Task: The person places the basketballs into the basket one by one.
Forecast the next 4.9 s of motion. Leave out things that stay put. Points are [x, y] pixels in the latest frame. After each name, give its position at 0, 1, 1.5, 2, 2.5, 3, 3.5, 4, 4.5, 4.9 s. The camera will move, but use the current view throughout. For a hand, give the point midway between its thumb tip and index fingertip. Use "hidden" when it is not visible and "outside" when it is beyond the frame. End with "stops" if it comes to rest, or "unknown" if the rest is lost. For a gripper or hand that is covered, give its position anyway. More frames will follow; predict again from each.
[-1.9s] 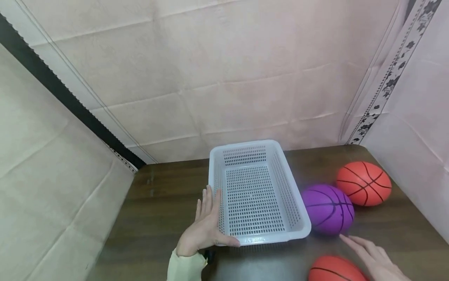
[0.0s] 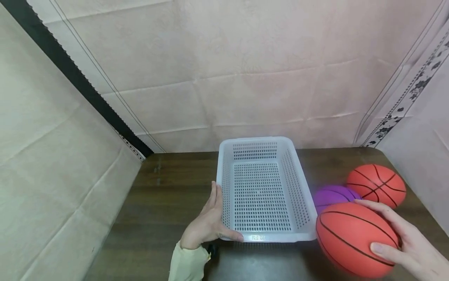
orange toy basketball: [357, 240] [327, 194] [325, 192] [318, 191] [309, 193] [301, 196] [295, 198] [292, 199] [290, 200] [288, 201]
right hand: [361, 218] [332, 181] [332, 180] [324, 179] [313, 182] [304, 185] [296, 187] [293, 188] [290, 188] [287, 190]

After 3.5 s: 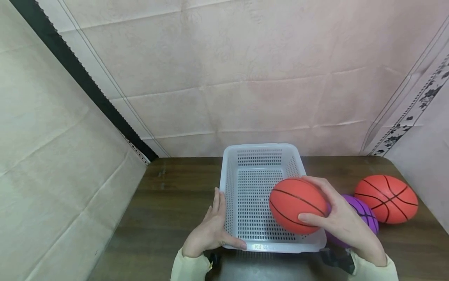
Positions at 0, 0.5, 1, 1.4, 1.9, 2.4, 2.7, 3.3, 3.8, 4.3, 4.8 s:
orange toy basketball: [299, 206] [296, 206] [294, 208] [292, 209] [288, 211] [285, 213] [284, 213] [284, 215] [283, 216] [282, 216] [276, 217]
right hand: [300, 194] [298, 195] [294, 196] [291, 197] [287, 201] [283, 202] [281, 204] [278, 206] [277, 208] stops

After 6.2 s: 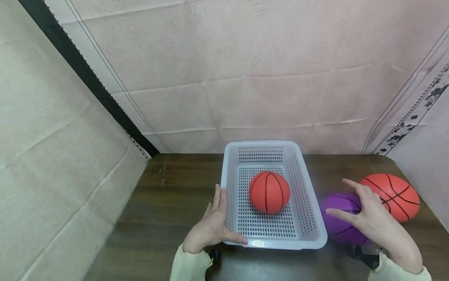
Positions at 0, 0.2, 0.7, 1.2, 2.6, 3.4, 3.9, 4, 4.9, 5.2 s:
purple toy basketball: [348, 219] [348, 219] [350, 223] [350, 222] [357, 211] [358, 202] [358, 199] [356, 199] [349, 196] [349, 195]
right hand: [336, 194] [336, 197] [342, 203] [342, 206] [355, 196] [357, 188] [357, 187] [356, 187] [349, 186] [347, 186]

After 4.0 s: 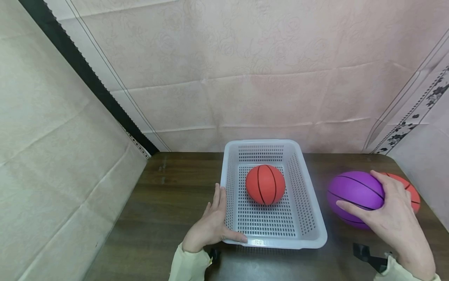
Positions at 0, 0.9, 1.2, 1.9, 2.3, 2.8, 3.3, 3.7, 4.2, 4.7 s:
purple toy basketball: [357, 199] [350, 196] [349, 195] [344, 194] [342, 193] [341, 192] [338, 192] [334, 191] [329, 192] [325, 193]
right hand: [356, 186] [349, 186] [347, 185] [343, 185] [342, 185] [341, 185] [336, 186] [333, 186] [329, 189] [325, 190]

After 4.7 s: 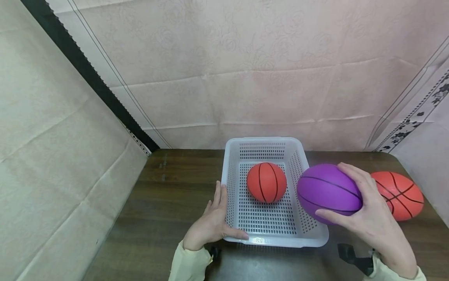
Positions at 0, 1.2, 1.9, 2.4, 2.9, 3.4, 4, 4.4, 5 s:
purple toy basketball: [330, 194] [252, 207] stops
orange toy basketball: [394, 195] [394, 195] [394, 195] [394, 195] [394, 195] [387, 193] [383, 194] [381, 198] [379, 200]
right hand: [328, 189] [319, 187] [346, 176] [400, 177] [405, 182] [401, 183] [394, 184] [388, 189] [382, 192]

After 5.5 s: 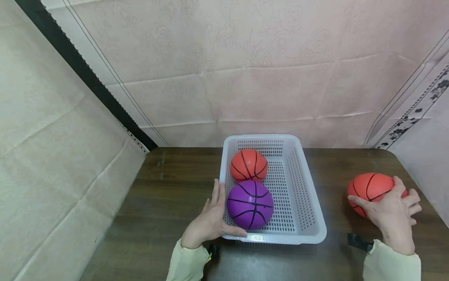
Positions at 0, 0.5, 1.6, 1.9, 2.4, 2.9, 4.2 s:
orange toy basketball: [376, 196] [375, 193] [382, 181] [383, 179] [382, 177] [379, 175] [373, 172]
right hand: [374, 188] [378, 184] [387, 174] [388, 174] [385, 173] [383, 171] [379, 169]

